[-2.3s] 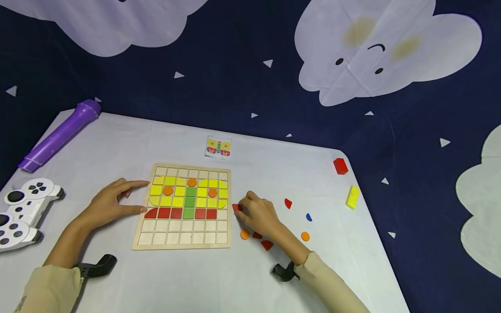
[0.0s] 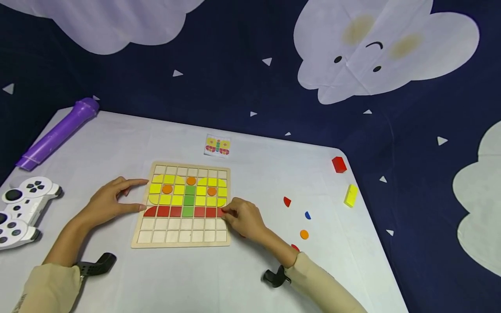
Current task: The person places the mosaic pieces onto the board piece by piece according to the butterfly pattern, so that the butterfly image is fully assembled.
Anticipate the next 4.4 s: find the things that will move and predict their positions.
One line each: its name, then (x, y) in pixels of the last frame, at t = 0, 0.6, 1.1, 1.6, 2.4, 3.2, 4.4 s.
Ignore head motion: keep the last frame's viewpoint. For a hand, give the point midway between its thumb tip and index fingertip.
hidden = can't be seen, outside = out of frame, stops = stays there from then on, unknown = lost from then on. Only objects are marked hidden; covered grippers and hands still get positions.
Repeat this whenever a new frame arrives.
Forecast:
right hand: (222, 214) (223, 213) (221, 211) (225, 211) (257, 215) (266, 226) (254, 228)

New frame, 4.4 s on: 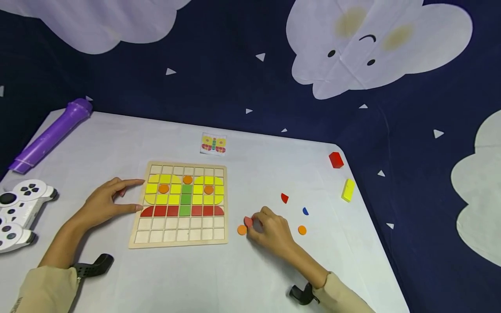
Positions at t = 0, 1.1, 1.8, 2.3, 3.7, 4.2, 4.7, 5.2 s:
red quarter-circle tile: (248, 223) (177, 220) (147, 223) stops
right hand: (252, 226) (181, 222) (151, 225) (147, 222) (215, 229) (236, 232) (242, 232) (235, 229)

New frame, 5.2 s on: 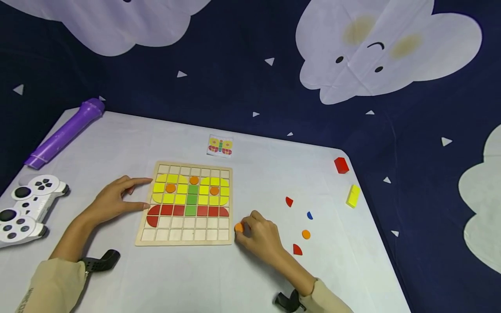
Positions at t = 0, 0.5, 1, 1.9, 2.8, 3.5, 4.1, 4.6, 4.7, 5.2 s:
orange round tile: (239, 228) (206, 224) (177, 222) (164, 222) stops
right hand: (240, 230) (208, 225) (180, 224) (165, 223) (231, 237) (267, 247) (271, 246) stops

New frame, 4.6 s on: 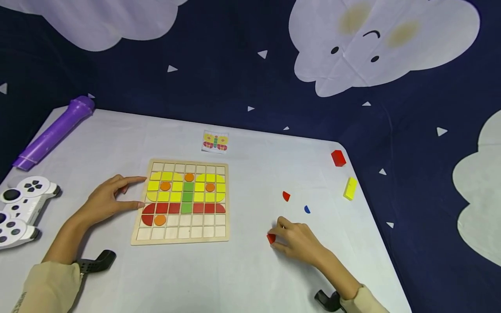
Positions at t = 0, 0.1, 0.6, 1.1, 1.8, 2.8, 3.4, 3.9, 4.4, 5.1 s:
red quarter-circle tile: (272, 238) (272, 238) (271, 237) (245, 230) (189, 219) (175, 221) stops
right hand: (272, 240) (272, 240) (268, 241) (242, 234) (186, 222) (173, 222) (173, 220) (220, 219) (271, 216) (310, 211)

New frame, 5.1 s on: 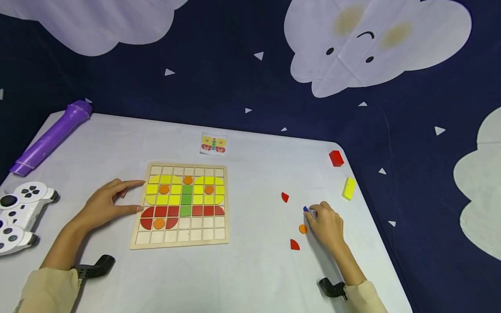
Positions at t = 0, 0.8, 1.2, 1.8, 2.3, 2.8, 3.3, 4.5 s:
blue semicircle tile: (305, 210) (305, 208) (295, 206) (238, 213) (193, 221) (183, 222) stops
right hand: (309, 212) (307, 211) (297, 210) (241, 216) (195, 223) (185, 223) (184, 221) (286, 200)

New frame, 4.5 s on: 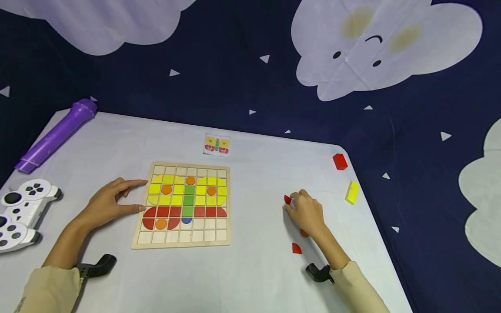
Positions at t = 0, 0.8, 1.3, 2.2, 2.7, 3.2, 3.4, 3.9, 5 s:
red quarter-circle tile: (287, 200) (283, 201) (263, 207) (215, 222) (198, 223) stops
right hand: (288, 203) (287, 204) (267, 212) (219, 223) (204, 224) (201, 224) (200, 224) (238, 224) (306, 233)

